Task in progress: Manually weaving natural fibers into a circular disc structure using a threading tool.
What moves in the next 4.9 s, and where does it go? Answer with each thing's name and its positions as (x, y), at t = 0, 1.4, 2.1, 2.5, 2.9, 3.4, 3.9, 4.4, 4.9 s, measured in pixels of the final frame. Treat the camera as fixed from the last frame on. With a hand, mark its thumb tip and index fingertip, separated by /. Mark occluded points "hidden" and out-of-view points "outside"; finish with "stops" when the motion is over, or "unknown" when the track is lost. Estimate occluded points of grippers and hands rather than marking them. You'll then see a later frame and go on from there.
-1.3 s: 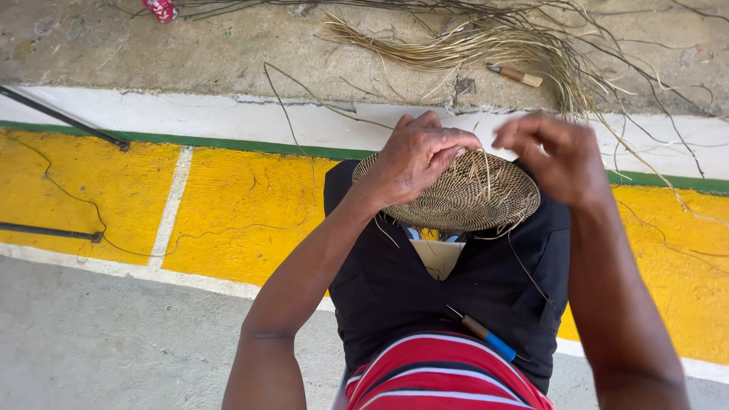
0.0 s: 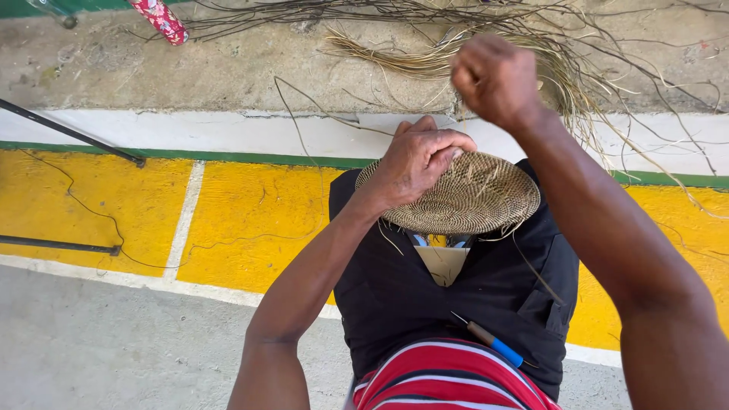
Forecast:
thin pale fiber strand: (467, 128) (501, 105) (496, 139) (464, 201) (472, 127) (459, 125) (483, 106) (509, 108) (511, 132)
left hand: (460, 154)/(472, 149) (465, 152)/(474, 147) (459, 154)/(471, 146) (452, 175)/(470, 165) (456, 166)/(469, 157) (455, 171)/(465, 162) (449, 159)/(462, 148) stops
right hand: (467, 54)/(474, 79) (478, 159)/(491, 151) (469, 167)/(470, 154) (473, 171)/(458, 160) (499, 91)/(487, 76) (471, 44)/(476, 69) (578, 106)/(561, 87) (481, 167)/(484, 159) (472, 168)/(476, 159)

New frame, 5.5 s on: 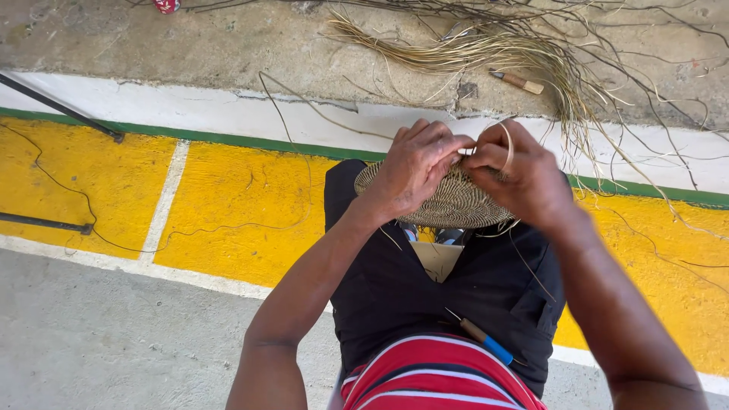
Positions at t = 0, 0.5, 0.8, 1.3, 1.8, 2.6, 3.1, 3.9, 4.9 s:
woven fiber disc: (443, 194) (454, 197) (457, 197) (455, 195) (453, 203) (454, 213) (453, 217) (449, 224) (457, 222)
thin pale fiber strand: (507, 137) (490, 186) (476, 138) (458, 131) (528, 145) stops
left hand: (455, 160)/(471, 143) (462, 177)/(478, 161) (456, 178)/(475, 163) (455, 175)/(467, 167) (413, 190)/(406, 171) (452, 241)/(430, 235) (449, 245)/(405, 247) (460, 244)/(433, 229) (452, 222)/(455, 213)
right hand: (470, 176)/(469, 164) (472, 164)/(468, 164) (479, 142)/(465, 132) (458, 66)/(465, 83) (498, 199)/(493, 182) (482, 231)/(498, 220) (489, 249)/(501, 236) (478, 245)/(492, 238) (481, 232)/(494, 222)

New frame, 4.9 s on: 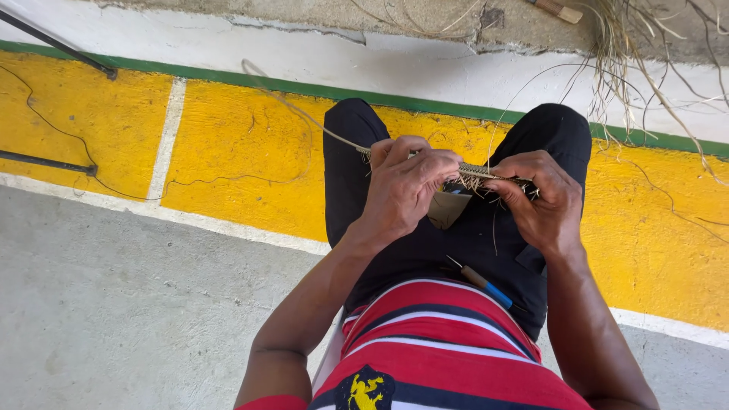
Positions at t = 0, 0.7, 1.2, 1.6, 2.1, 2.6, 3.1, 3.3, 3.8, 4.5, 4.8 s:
woven fiber disc: (458, 174) (451, 147) (455, 149) (454, 140) (450, 133) (443, 131) (445, 132) (448, 130) (444, 142) (449, 147) (450, 148)
thin pale fiber strand: (535, 77) (535, 77) (519, 119) (541, 51) (538, 63) (553, 58) (553, 62) (575, 65) (560, 99) (548, 137) (555, 112)
left hand: (452, 174)/(456, 165) (496, 118)/(480, 99) (483, 126)/(491, 116) (489, 109)/(486, 105) (488, 97)/(518, 89) (493, 89)/(520, 85) (494, 92)/(521, 86) (495, 89)/(520, 85) (483, 101)/(484, 110) (488, 123)/(499, 112) (482, 119)/(490, 117)
right hand: (485, 185)/(500, 174) (513, 134)/(526, 135) (531, 96)/(518, 109) (539, 68)/(538, 87) (562, 123)/(593, 109) (514, 111)/(527, 116) (515, 102)/(525, 101) (513, 104)/(522, 106) (537, 92)/(537, 81) (519, 122)/(509, 107) (578, 9)/(572, 16)

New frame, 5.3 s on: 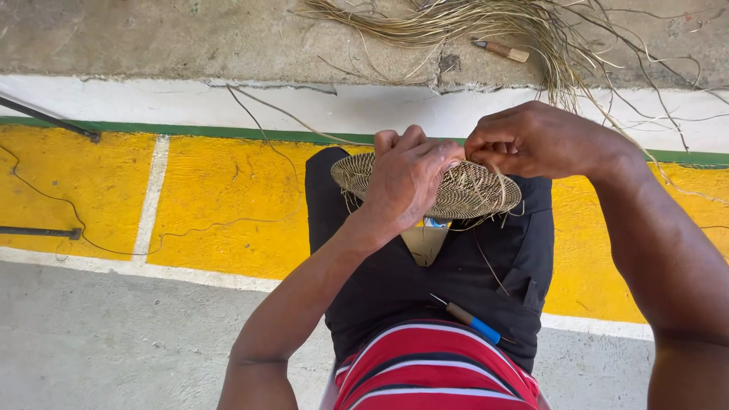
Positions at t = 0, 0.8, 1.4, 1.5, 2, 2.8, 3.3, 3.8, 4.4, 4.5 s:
thin pale fiber strand: (500, 180) (481, 117) (503, 107) (518, 104) (508, 93) (492, 160) (463, 126) (450, 113) (497, 113) (482, 92)
left hand: (453, 165)/(459, 157) (458, 148)/(468, 145) (455, 141)/(469, 134) (459, 140)/(471, 133) (458, 137)/(471, 132) (452, 156)/(476, 145) (453, 151)/(472, 139) (447, 140)/(452, 139) (450, 142)/(464, 133) (447, 144)/(466, 135)
right hand: (479, 166)/(464, 151) (507, 20)/(501, 35) (578, 40)/(563, 50) (582, 152)/(561, 134) (483, 147)/(499, 147) (469, 140)/(461, 134) (477, 118)/(464, 105) (448, 47)/(467, 77) (551, 183)/(533, 162) (493, 155)/(511, 137)

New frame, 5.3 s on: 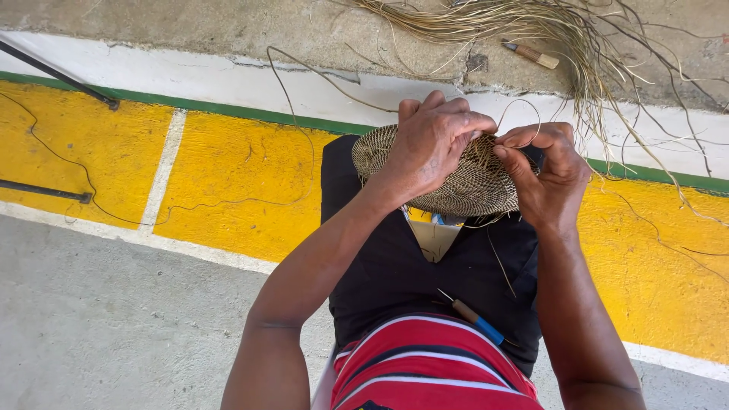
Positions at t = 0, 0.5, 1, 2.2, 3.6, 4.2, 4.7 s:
thin pale fiber strand: (522, 100) (522, 122) (508, 162) (519, 116) (514, 123) (514, 129) (513, 136)
left hand: (474, 138)/(491, 130) (473, 143)/(494, 130) (471, 156)/(495, 146) (468, 144)/(484, 131) (475, 144)/(492, 137) (477, 147)/(494, 137) (475, 151)/(492, 142)
right hand: (495, 149)/(509, 143) (487, 147)/(501, 143) (485, 146)/(474, 142) (539, 73)/(527, 89) (488, 154)/(499, 148) (486, 156)/(495, 147) (484, 163)/(490, 151)

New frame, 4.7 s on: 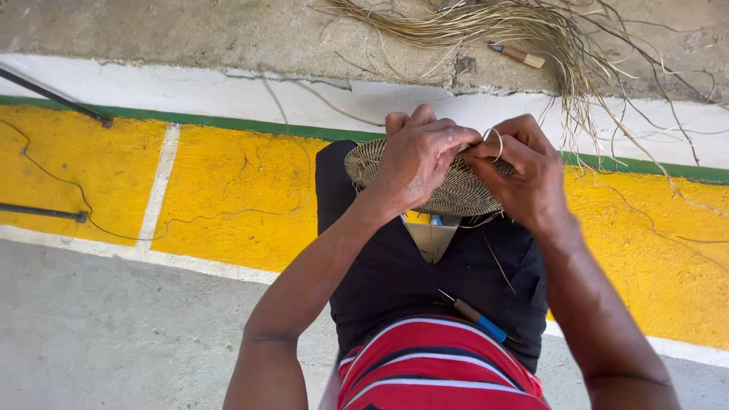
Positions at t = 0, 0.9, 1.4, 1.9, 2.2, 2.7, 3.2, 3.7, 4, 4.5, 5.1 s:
woven fiber disc: (435, 177) (446, 183) (446, 183) (441, 201) (435, 202) (447, 206) (440, 195) (438, 187) (439, 187) stops
thin pale fiber strand: (497, 134) (478, 142) (464, 122) (478, 105) stops
left hand: (463, 149)/(479, 139) (460, 161)/(477, 151) (458, 161)/(478, 144) (427, 197)/(418, 183) (447, 227)/(441, 205) (436, 204)/(432, 190) (457, 186)/(457, 171) (465, 150)/(457, 146) (460, 155)/(453, 148) (470, 156)/(468, 145) (461, 171)/(472, 160)
right hand: (472, 161)/(477, 149) (474, 129)/(466, 134) (464, 73)/(475, 97) (469, 218)/(475, 191) (490, 231)/(483, 216) (499, 232)/(488, 214) (491, 200)/(498, 181) (490, 176)/(483, 167) (488, 178)/(478, 162) (492, 170)/(498, 160) (504, 157)/(495, 158)

